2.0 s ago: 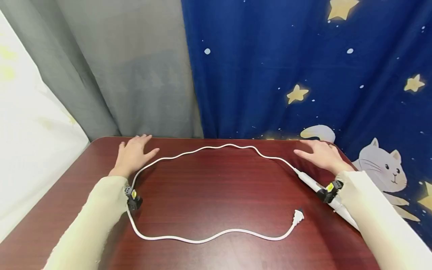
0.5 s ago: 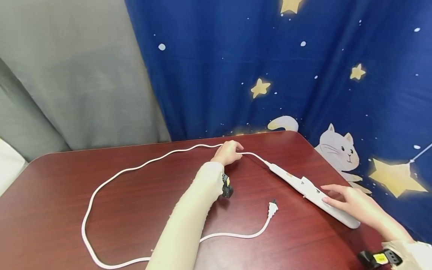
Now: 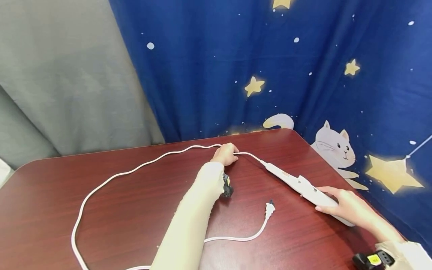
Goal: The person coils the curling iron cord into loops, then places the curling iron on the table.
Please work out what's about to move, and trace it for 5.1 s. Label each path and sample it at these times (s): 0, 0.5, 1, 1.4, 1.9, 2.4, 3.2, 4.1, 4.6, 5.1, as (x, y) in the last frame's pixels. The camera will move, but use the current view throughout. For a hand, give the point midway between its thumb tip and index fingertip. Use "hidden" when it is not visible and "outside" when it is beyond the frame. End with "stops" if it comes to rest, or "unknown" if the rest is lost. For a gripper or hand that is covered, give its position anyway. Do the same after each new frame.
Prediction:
white curling iron with cord: (306, 190) (312, 188) (317, 180) (300, 159) (281, 140) (273, 140) hidden (238, 210) (230, 185) (229, 176)
left hand: (235, 156) (235, 155) (229, 149) (225, 140) (219, 134) (211, 124) (230, 172) (202, 184) (200, 167) (195, 180)
right hand: (312, 199) (312, 198) (312, 185) (307, 166) (296, 145) (278, 135) (264, 150) (248, 190) (247, 171) (249, 163)

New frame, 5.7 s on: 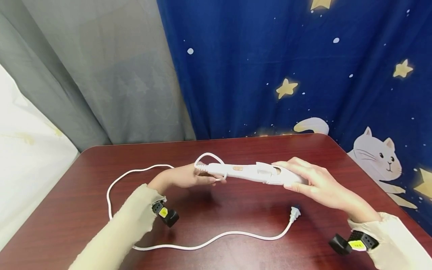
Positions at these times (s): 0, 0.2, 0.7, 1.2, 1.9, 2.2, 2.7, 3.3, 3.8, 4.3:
white curling iron with cord: (255, 173) (257, 175) (256, 189) (252, 197) (257, 174) (264, 156) (269, 154) (262, 171) (249, 198) (244, 207)
left hand: (216, 183) (210, 183) (202, 171) (209, 159) (229, 176) (226, 178) (210, 180) (201, 177) (206, 169) (211, 163)
right hand: (276, 176) (277, 178) (276, 188) (270, 197) (272, 179) (280, 166) (286, 164) (283, 178) (271, 199) (264, 206)

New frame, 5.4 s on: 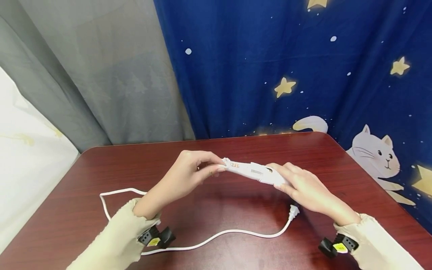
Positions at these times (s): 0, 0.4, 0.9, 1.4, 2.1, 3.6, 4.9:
white curling iron with cord: (251, 171) (255, 157) (257, 154) (255, 167) (251, 178) (246, 165) (247, 170)
left hand: (221, 170) (206, 177) (199, 177) (200, 172) (202, 174) (214, 184) (183, 178)
right hand: (268, 177) (271, 166) (274, 165) (272, 175) (270, 184) (263, 172) (266, 178)

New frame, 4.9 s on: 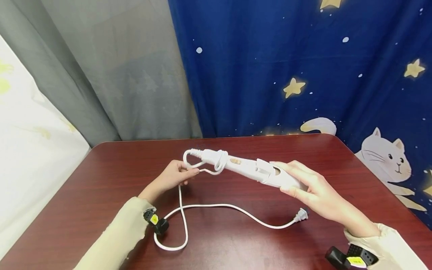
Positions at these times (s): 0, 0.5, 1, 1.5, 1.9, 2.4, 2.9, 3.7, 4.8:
white curling iron with cord: (255, 170) (246, 193) (240, 207) (244, 191) (255, 161) (274, 139) (264, 162) (244, 211) (247, 166)
left hand: (191, 175) (193, 172) (203, 162) (213, 179) (217, 173) (204, 180) (202, 173) (198, 156) (223, 171)
right hand: (274, 177) (268, 194) (260, 204) (261, 191) (269, 169) (289, 152) (283, 172) (266, 209) (260, 172)

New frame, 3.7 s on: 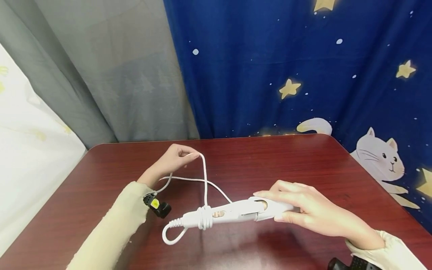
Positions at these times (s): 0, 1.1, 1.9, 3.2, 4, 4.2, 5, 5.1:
white curling iron with cord: (241, 211) (244, 166) (264, 144) (238, 190) (232, 216) (235, 210) (237, 185) (237, 180)
left hand: (195, 156) (219, 171) (206, 175) (196, 163) (194, 155) (194, 159) (201, 182) (204, 185)
right hand: (262, 209) (256, 172) (277, 154) (258, 194) (248, 212) (250, 207) (251, 186) (252, 182)

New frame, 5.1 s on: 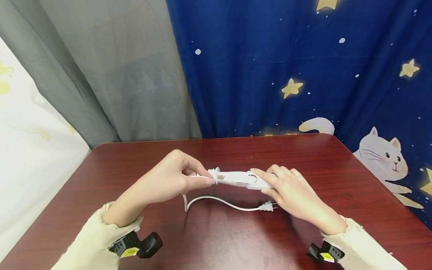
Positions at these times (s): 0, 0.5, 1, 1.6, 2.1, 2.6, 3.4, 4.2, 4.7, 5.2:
white curling iron with cord: (240, 179) (240, 171) (255, 147) (272, 137) (261, 156) (249, 183) (241, 215) (239, 206) (242, 190) (237, 188)
left hand: (207, 184) (212, 173) (209, 180) (215, 195) (209, 190) (203, 178) (201, 156) (197, 166) (199, 180) (217, 165)
right hand: (254, 181) (254, 174) (272, 156) (285, 149) (281, 165) (272, 187) (262, 211) (256, 204) (258, 191) (250, 188)

